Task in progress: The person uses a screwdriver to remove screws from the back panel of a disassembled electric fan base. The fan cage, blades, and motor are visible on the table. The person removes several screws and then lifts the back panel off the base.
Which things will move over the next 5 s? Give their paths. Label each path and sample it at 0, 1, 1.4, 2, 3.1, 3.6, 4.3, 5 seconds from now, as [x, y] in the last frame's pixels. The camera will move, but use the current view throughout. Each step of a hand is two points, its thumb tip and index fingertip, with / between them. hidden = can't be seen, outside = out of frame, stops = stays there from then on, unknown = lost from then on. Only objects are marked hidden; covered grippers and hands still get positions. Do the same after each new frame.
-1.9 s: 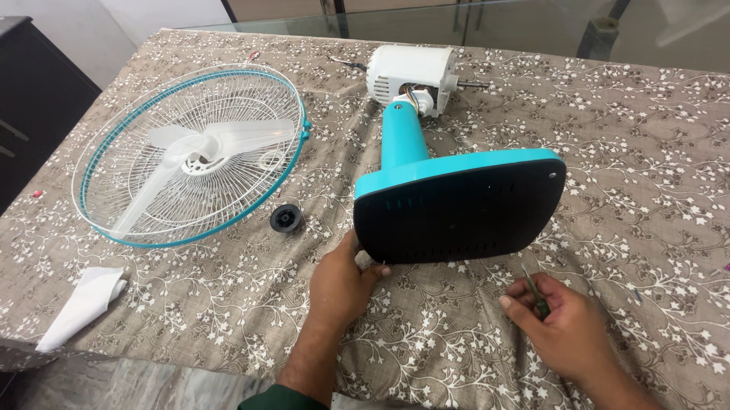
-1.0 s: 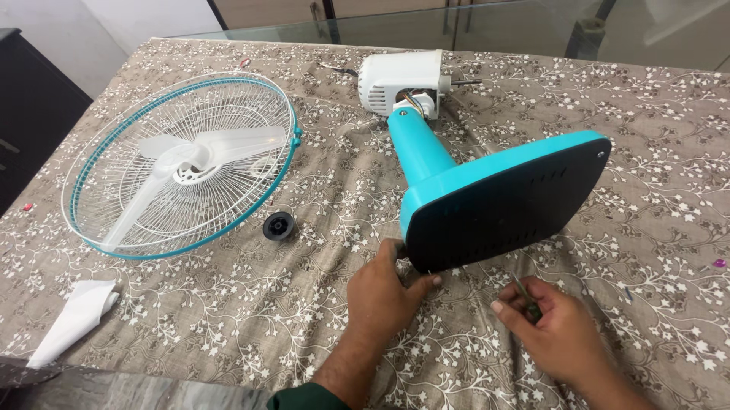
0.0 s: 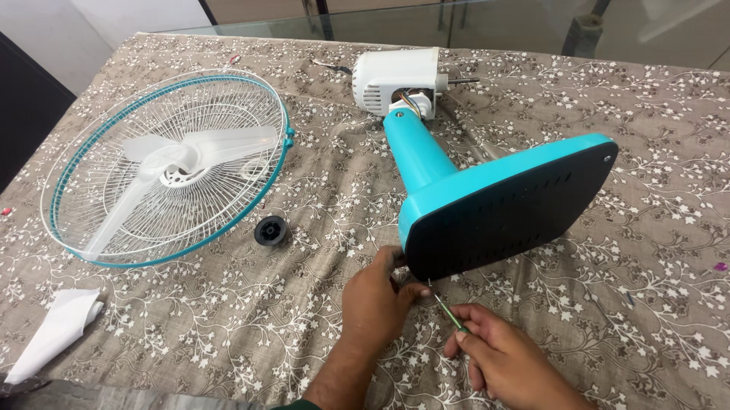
right hand: [459, 333]/[452, 311] [454, 316]/[438, 318] [450, 317]/[442, 320] [450, 312]/[435, 321] [440, 314]/[436, 319] [448, 311]/[432, 318] [453, 323]/[455, 309] [443, 319]/[455, 311]

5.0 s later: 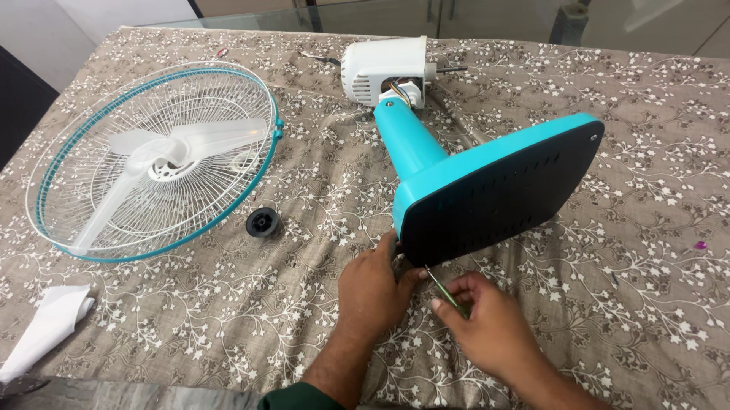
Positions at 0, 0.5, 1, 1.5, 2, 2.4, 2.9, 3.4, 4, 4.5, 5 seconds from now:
green-handled screwdriver: [449, 297] [451, 298] [446, 292] [508, 245] [449, 263] [448, 267] [632, 187] [612, 202] [481, 218] [460, 214] [453, 213]
small silver screw: [425, 266] [426, 266] [425, 267] [424, 268] hidden hidden hidden hidden [441, 209] [426, 210] [424, 211]
left hand: [427, 274]/[396, 233] [426, 272]/[396, 234] [424, 270]/[396, 238] [424, 272]/[396, 233] [419, 273]/[393, 232] [419, 273]/[397, 232] [451, 238]/[377, 170] [438, 208]/[403, 165] [438, 209]/[412, 163] [418, 206]/[415, 163] [415, 205]/[418, 166]
right hand: [438, 302]/[449, 294] [450, 290]/[436, 298] [448, 289]/[434, 298] [485, 254]/[484, 266] [424, 272]/[431, 281] [432, 281]/[435, 283] [616, 178]/[610, 184] [589, 193]/[582, 198] [443, 221]/[451, 221] [430, 219]/[440, 219] [421, 215]/[439, 218]

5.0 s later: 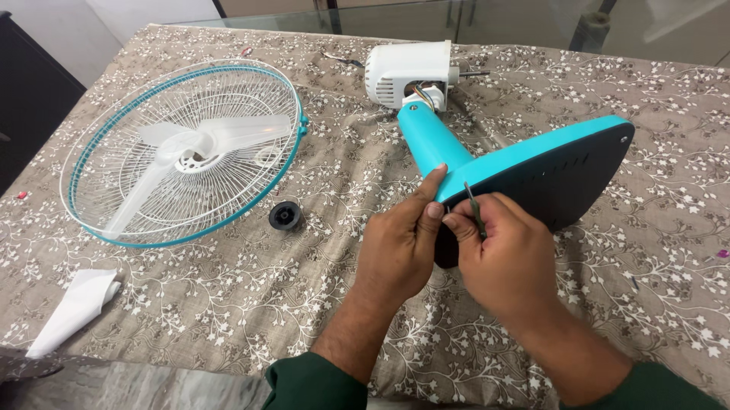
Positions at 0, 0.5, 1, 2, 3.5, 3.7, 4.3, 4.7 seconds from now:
turquoise fan base with motor: [498, 170] [500, 167] [500, 165] [495, 175] [496, 196] [494, 194] [494, 199] [497, 193]
green-handled screwdriver: [477, 213] [473, 208] [470, 210] [484, 242] [479, 240] [471, 235] [476, 266] [480, 264]
left hand: [441, 203]/[444, 165] [439, 201]/[443, 169] [437, 205]/[441, 172] [446, 218]/[433, 172] [443, 220]/[436, 182] stops
right hand: [444, 214]/[462, 217] [449, 210]/[468, 215] [442, 208]/[462, 218] [475, 249]/[474, 221] [486, 253]/[504, 245] [480, 241]/[491, 249] [468, 237]/[463, 262] [473, 231]/[458, 250]

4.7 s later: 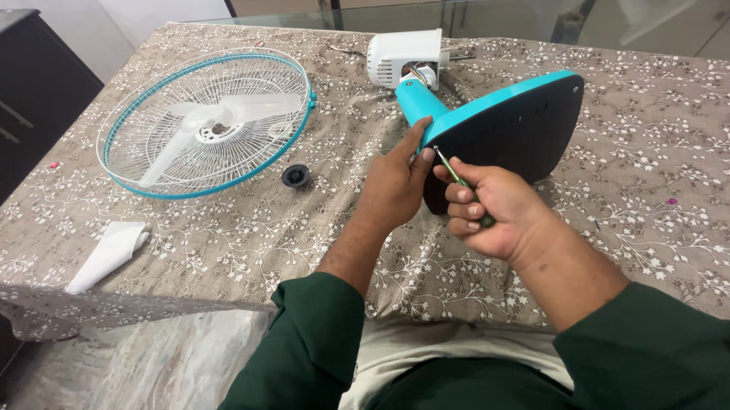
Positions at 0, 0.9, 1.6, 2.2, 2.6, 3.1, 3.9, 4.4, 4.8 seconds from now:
green-handled screwdriver: [463, 186] [460, 189] [469, 181] [466, 175] [462, 168] [468, 180] [468, 190] [468, 193] [471, 196]
left hand: [429, 151]/[425, 118] [447, 153]/[451, 180] [433, 147]/[414, 123] [433, 145]/[417, 125] [435, 147]/[418, 126] [435, 151]/[419, 127] [435, 156]/[418, 127] [433, 156]/[416, 136] [442, 146]/[426, 135]
right hand: [458, 159]/[446, 174] [454, 200]/[458, 175] [482, 163]/[469, 176] [472, 166]/[457, 178] [463, 168]/[470, 179] [466, 165]/[462, 178] [454, 169]/[457, 178] stops

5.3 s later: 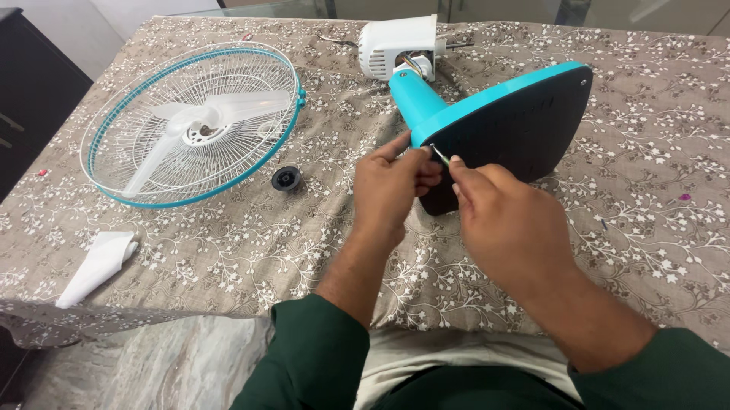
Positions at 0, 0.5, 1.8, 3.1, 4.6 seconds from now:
green-handled screwdriver: [451, 166] [459, 176] [459, 178] [451, 177] [589, 111]
left hand: [423, 153]/[417, 131] [422, 169]/[411, 130] [433, 168]/[411, 137] [428, 169]/[415, 114] [551, 110]/[548, 57]
right hand: [457, 191]/[451, 166] [468, 165]/[460, 171] [460, 171]/[460, 172] [456, 170]/[448, 173] [594, 115]/[593, 111]

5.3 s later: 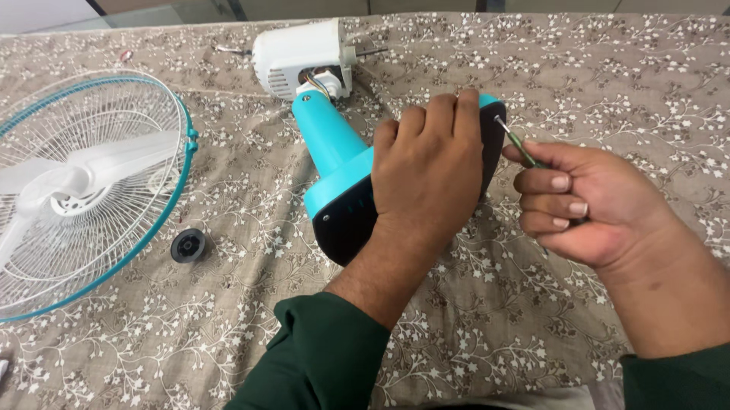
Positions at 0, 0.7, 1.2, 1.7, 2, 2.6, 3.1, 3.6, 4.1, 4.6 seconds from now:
turquoise fan base with motor: [376, 165] [380, 164] [375, 163] [379, 163] [378, 162] [379, 159] [373, 165] [388, 174] stops
green-handled screwdriver: [526, 155] [544, 155] [530, 145] [530, 172] [522, 153] [522, 141] [494, 180] [405, 258] [360, 262] [358, 262]
left hand: [471, 130]/[465, 91] [470, 128]/[465, 90] [470, 122]/[464, 88] [468, 126]/[468, 93] [467, 127]/[468, 93] [478, 146]/[472, 92] [472, 172]/[479, 105] [288, 270]/[258, 246] [317, 241]/[296, 196] [322, 237]/[301, 193]
right hand: [538, 144]/[519, 152] [527, 145]/[538, 138] [522, 143]/[533, 147] [530, 150]/[515, 164] [530, 159]/[527, 156] [527, 150]/[534, 147] [502, 179]/[490, 186] [412, 275]/[410, 262] [355, 272]/[360, 255] [354, 272]/[360, 256]

